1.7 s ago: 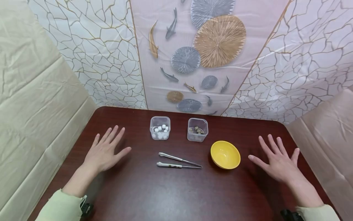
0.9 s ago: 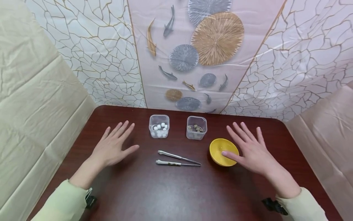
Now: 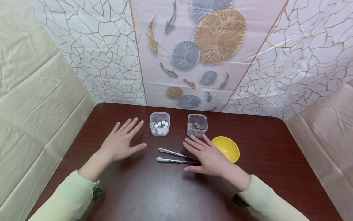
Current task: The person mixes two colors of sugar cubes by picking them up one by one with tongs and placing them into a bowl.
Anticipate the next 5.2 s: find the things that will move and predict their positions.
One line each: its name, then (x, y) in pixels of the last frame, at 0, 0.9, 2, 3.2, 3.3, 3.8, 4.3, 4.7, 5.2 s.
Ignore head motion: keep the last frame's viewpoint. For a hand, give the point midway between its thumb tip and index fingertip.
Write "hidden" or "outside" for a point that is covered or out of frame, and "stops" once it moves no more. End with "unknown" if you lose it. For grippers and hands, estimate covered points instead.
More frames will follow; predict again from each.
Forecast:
white tongs with black handle: (178, 158) (178, 158) (177, 159) (177, 155) (177, 155) (177, 155) (177, 152) (181, 143) (184, 137)
right hand: (188, 156) (179, 156) (180, 158) (183, 155) (184, 155) (181, 156) (182, 155) (185, 148) (190, 142)

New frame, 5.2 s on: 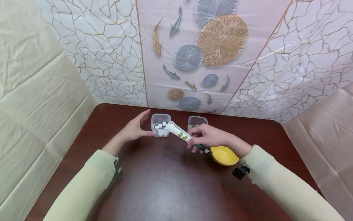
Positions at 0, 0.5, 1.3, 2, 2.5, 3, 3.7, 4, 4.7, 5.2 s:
white tongs with black handle: (187, 138) (186, 130) (178, 118) (173, 120) (168, 121) (165, 121) (163, 122) (161, 122) (168, 120) (166, 121)
right hand: (191, 143) (192, 136) (186, 119) (181, 122) (177, 121) (174, 121) (170, 121) (168, 120) (178, 120) (176, 121)

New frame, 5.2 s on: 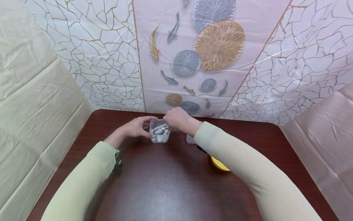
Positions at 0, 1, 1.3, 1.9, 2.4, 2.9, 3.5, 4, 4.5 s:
white tongs with black handle: (165, 126) (174, 121) (182, 121) (212, 127) (235, 140) (234, 150) (233, 148) (210, 132) (182, 125)
white sugar cube: (155, 131) (162, 125) (169, 125) (197, 130) (220, 141) (221, 151) (225, 161) stops
right hand: (174, 125) (184, 123) (193, 122) (224, 129) (247, 143) (245, 152) (242, 151) (223, 135) (193, 126)

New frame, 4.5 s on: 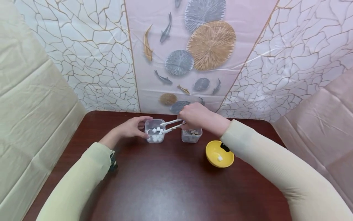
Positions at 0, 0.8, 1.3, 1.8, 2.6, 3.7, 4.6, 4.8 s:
white tongs with black handle: (176, 124) (162, 123) (157, 125) (156, 127) (155, 127) (156, 125) (173, 120) (181, 120)
white sugar cube: hidden hidden hidden hidden hidden (148, 132) (160, 125) (167, 125)
right hand: (188, 125) (172, 123) (166, 123) (163, 125) (160, 127) (163, 124) (186, 119) (193, 120)

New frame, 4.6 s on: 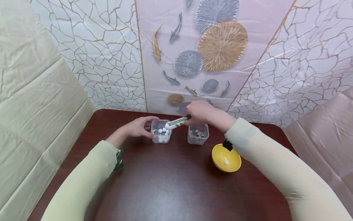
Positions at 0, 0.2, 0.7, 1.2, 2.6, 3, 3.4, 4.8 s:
white tongs with black handle: (180, 122) (188, 122) (210, 127) (230, 135) (233, 148) (219, 135) (196, 128) (169, 123)
white sugar cube: (167, 126) (174, 126) (194, 130) (213, 137) (225, 161) stops
right hand: (193, 121) (201, 122) (221, 129) (241, 138) (241, 150) (230, 137) (207, 129) (178, 123)

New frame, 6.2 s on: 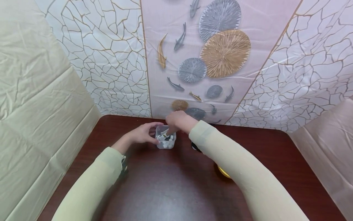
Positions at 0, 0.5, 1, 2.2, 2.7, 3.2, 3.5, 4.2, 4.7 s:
white tongs with black handle: (167, 131) (164, 134) (170, 130) (215, 139) (239, 151) (241, 156) (240, 158) (220, 142) (190, 132)
white sugar cube: hidden hidden (163, 134) (200, 141) (223, 150) (226, 156) (226, 159) (229, 163) (229, 163)
right hand: (173, 131) (172, 130) (178, 130) (228, 140) (250, 154) (250, 160) (250, 160) (233, 145) (204, 132)

